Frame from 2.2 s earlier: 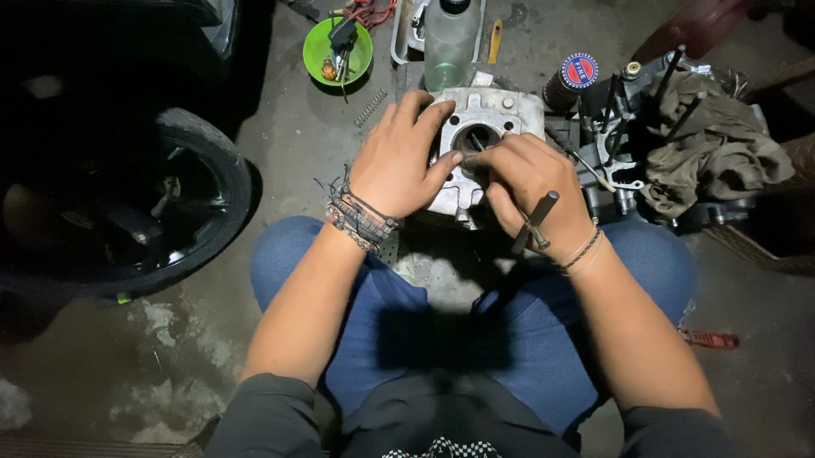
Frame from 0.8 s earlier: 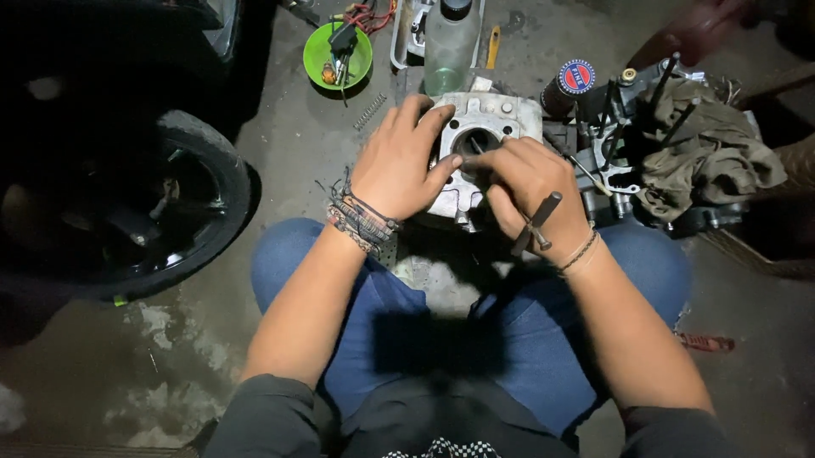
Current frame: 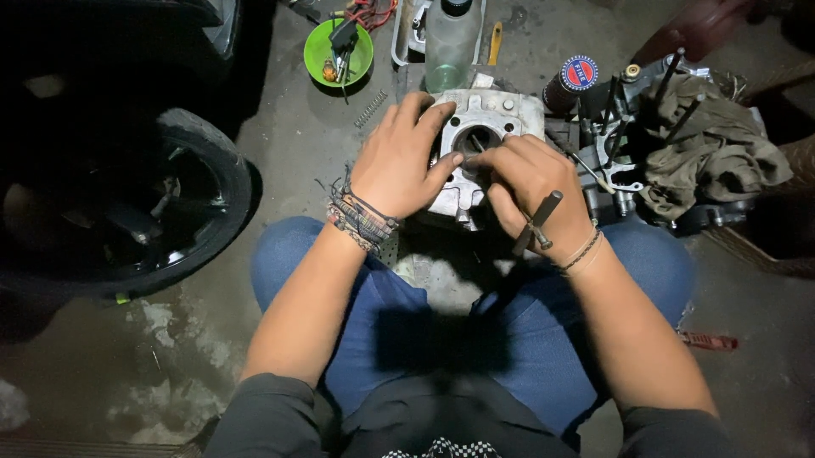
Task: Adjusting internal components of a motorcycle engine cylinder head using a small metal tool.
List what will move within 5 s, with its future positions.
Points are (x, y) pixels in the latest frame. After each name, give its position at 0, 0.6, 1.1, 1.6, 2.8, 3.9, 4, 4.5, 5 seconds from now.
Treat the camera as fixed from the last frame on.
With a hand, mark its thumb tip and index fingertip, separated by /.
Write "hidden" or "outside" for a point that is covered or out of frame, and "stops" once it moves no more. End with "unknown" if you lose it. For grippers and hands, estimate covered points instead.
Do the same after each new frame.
right hand: (495, 174)/(475, 167) (494, 173)/(475, 166) (494, 173)/(474, 166) (494, 173)/(475, 166) (494, 172)/(475, 167) (492, 177)/(475, 169) (496, 182)/(478, 172) (515, 167)/(486, 150) (515, 164)/(482, 151)

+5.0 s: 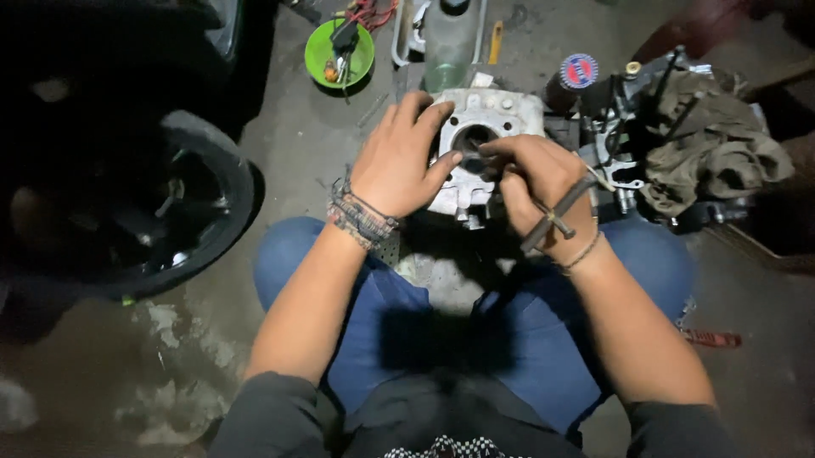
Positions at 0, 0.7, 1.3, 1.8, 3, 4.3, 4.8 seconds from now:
T-handle metal tool: (540, 205) (527, 215) (533, 211) stops

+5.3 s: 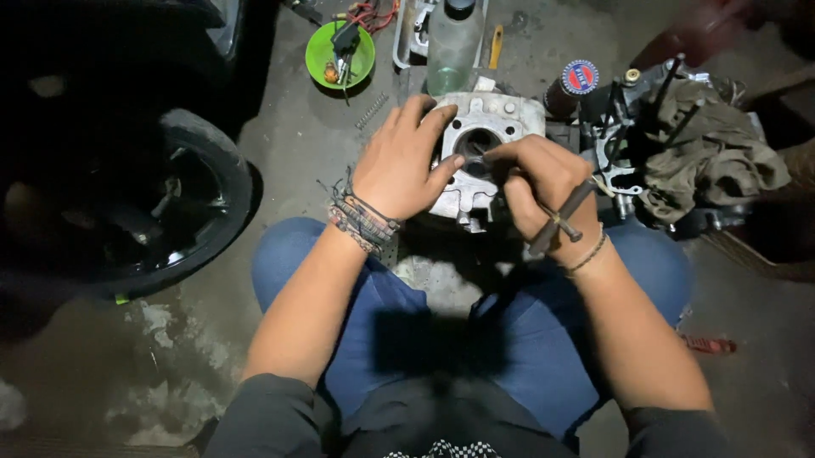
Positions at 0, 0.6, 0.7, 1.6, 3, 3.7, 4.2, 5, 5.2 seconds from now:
T-handle metal tool: (542, 209) (541, 216) (524, 214) (509, 218) (514, 219) (513, 221) (516, 225) (522, 218) (514, 220)
right hand: (516, 166)/(485, 160) (517, 173)/(486, 165) (502, 174)/(481, 156) (484, 176)/(469, 160) (492, 175)/(473, 163) (489, 183)/(472, 167) (488, 184)/(474, 167) (493, 178)/(474, 167) (485, 179)/(471, 167)

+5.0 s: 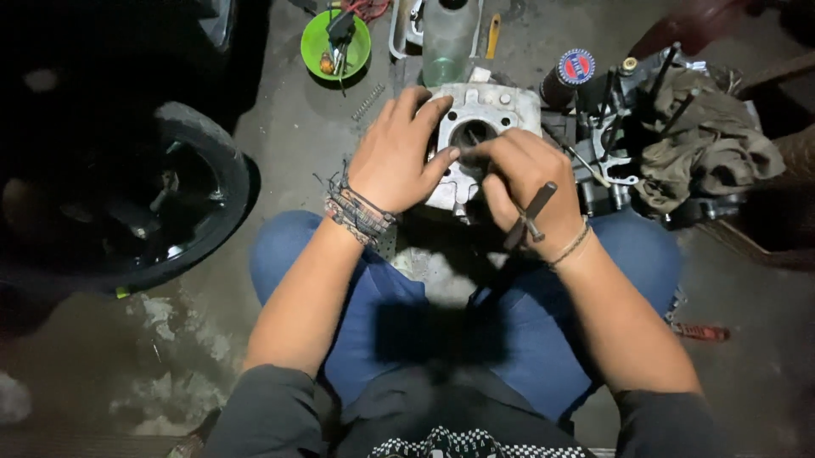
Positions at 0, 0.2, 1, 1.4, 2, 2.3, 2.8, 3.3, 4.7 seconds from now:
T-handle metal tool: (520, 210) (511, 212) (539, 200) (521, 209) (513, 216) (512, 220) (510, 216) (527, 201) (558, 182)
right hand: (490, 170)/(471, 159) (482, 171)/(469, 158) (513, 155)/(482, 153) (494, 164)/(471, 158) (483, 169)/(472, 160) (483, 175)/(468, 163) (479, 174)/(470, 162) (504, 159)/(477, 154) (557, 132)/(524, 126)

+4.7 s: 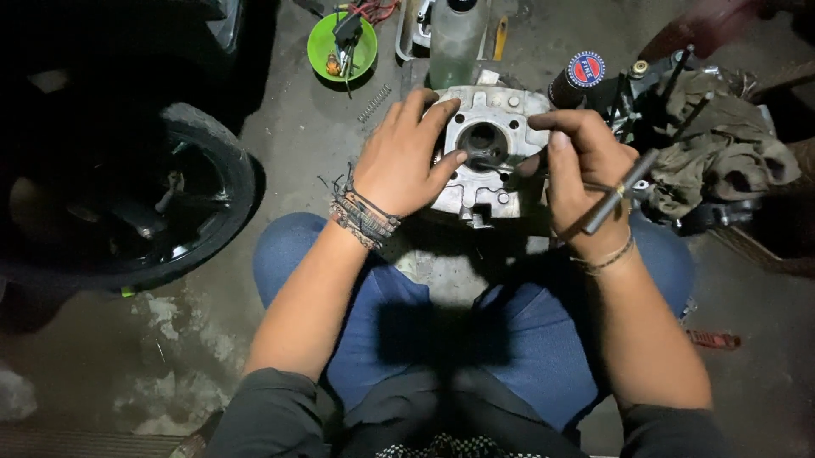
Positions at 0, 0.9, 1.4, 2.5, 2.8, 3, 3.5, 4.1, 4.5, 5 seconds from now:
T-handle metal tool: (567, 183) (575, 169) (575, 168) (545, 185) (555, 191) (555, 181) (559, 171) (562, 171) (558, 166) (556, 164)
left hand: (460, 158)/(454, 103) (461, 156)/(455, 101) (459, 156)/(453, 101) (472, 178)/(453, 102) (481, 200)/(461, 97) (484, 211)/(465, 93) stops
right hand: (567, 132)/(533, 126) (579, 117)/(546, 111) (579, 116)/(547, 110) (502, 143)/(500, 130) (497, 165)/(491, 152) (505, 154)/(493, 145) (511, 140)/(492, 132) (515, 136)/(496, 129) stops

